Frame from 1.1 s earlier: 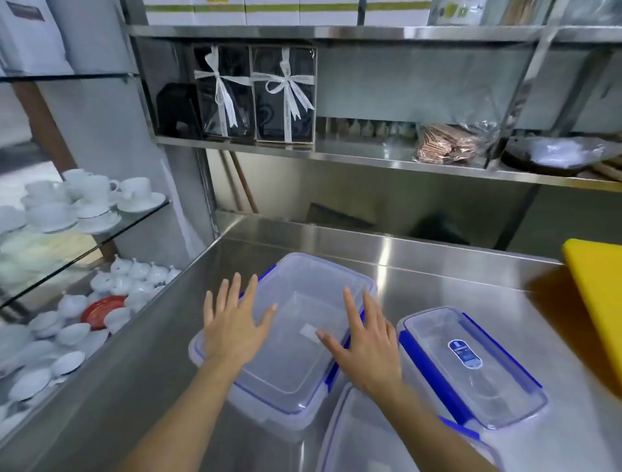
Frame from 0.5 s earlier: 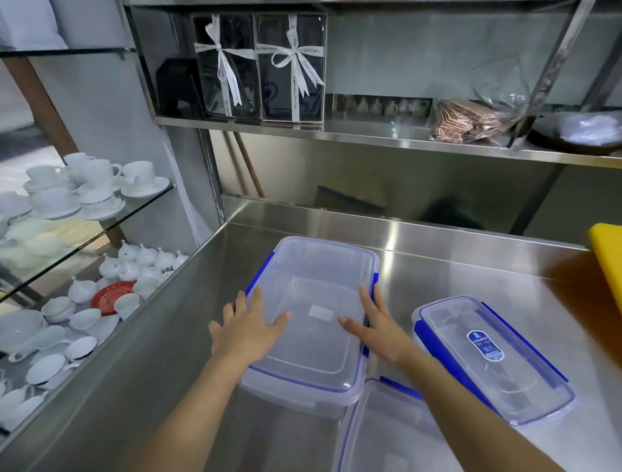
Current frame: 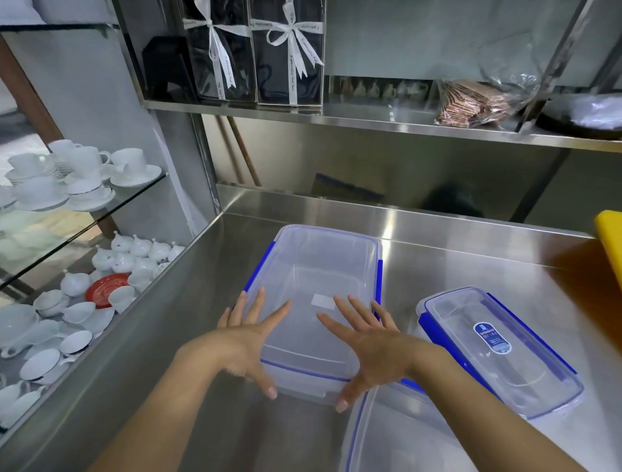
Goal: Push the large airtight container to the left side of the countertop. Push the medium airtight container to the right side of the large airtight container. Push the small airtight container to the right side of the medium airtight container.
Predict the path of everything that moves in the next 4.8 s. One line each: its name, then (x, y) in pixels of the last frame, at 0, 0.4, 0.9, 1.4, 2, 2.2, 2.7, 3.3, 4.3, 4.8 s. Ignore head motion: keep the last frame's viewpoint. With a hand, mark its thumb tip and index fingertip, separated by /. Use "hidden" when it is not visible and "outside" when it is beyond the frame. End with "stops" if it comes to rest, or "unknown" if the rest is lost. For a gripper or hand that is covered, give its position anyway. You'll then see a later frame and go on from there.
large clear container with blue clips: (313, 307) (323, 264) (325, 254) stops
clear container with blue label: (498, 354) (498, 354) (498, 354) (487, 348) (464, 331) (454, 307) (437, 258) stops
small plain clear container with blue clips: (413, 438) (413, 438) (413, 438) (413, 438) (413, 438) (413, 438) (413, 438) (413, 438) (508, 375) (543, 348)
left hand: (273, 396)/(290, 296) (308, 313)/(306, 270) (326, 291)/(324, 258) (501, 366)/(469, 359) (467, 379)/(445, 316) (444, 353)/(443, 335) (432, 321)/(429, 268) (428, 372)/(405, 337) (506, 446)/(468, 350) (517, 378)/(506, 340)
right hand: (335, 399)/(318, 310) (350, 321)/(348, 272) (366, 300)/(367, 266) (475, 341)/(497, 316) (486, 400)/(483, 314) (474, 359)/(477, 307) (457, 293)/(465, 268) (435, 378)/(424, 357) (551, 364)/(573, 385) (564, 415)/(574, 354)

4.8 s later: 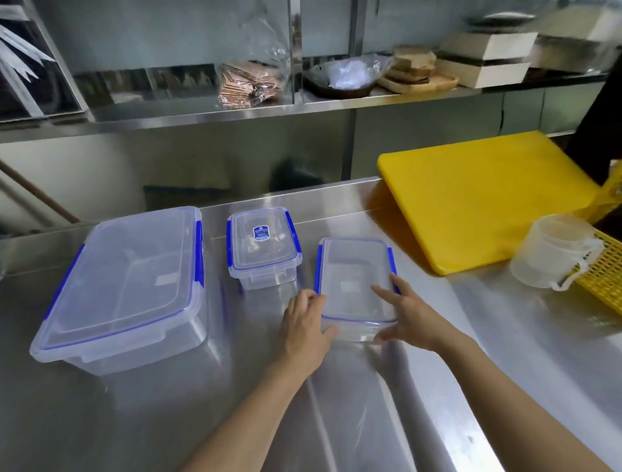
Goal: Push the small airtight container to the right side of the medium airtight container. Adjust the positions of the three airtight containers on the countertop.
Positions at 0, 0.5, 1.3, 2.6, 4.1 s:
clear container with blue label: (262, 245) (262, 245) (262, 245) (255, 243) (248, 244)
small plain clear container with blue clips: (356, 286) (345, 232) (345, 229) stops
left hand: (336, 324)/(324, 295) (340, 280)/(330, 240) (161, 244)/(143, 235) (219, 250)/(207, 226) (352, 256)/(326, 234)
right hand: (373, 336)/(372, 282) (370, 261)/(368, 229) (248, 246)/(257, 237) (265, 242)/(285, 232) (355, 235)/(379, 226)

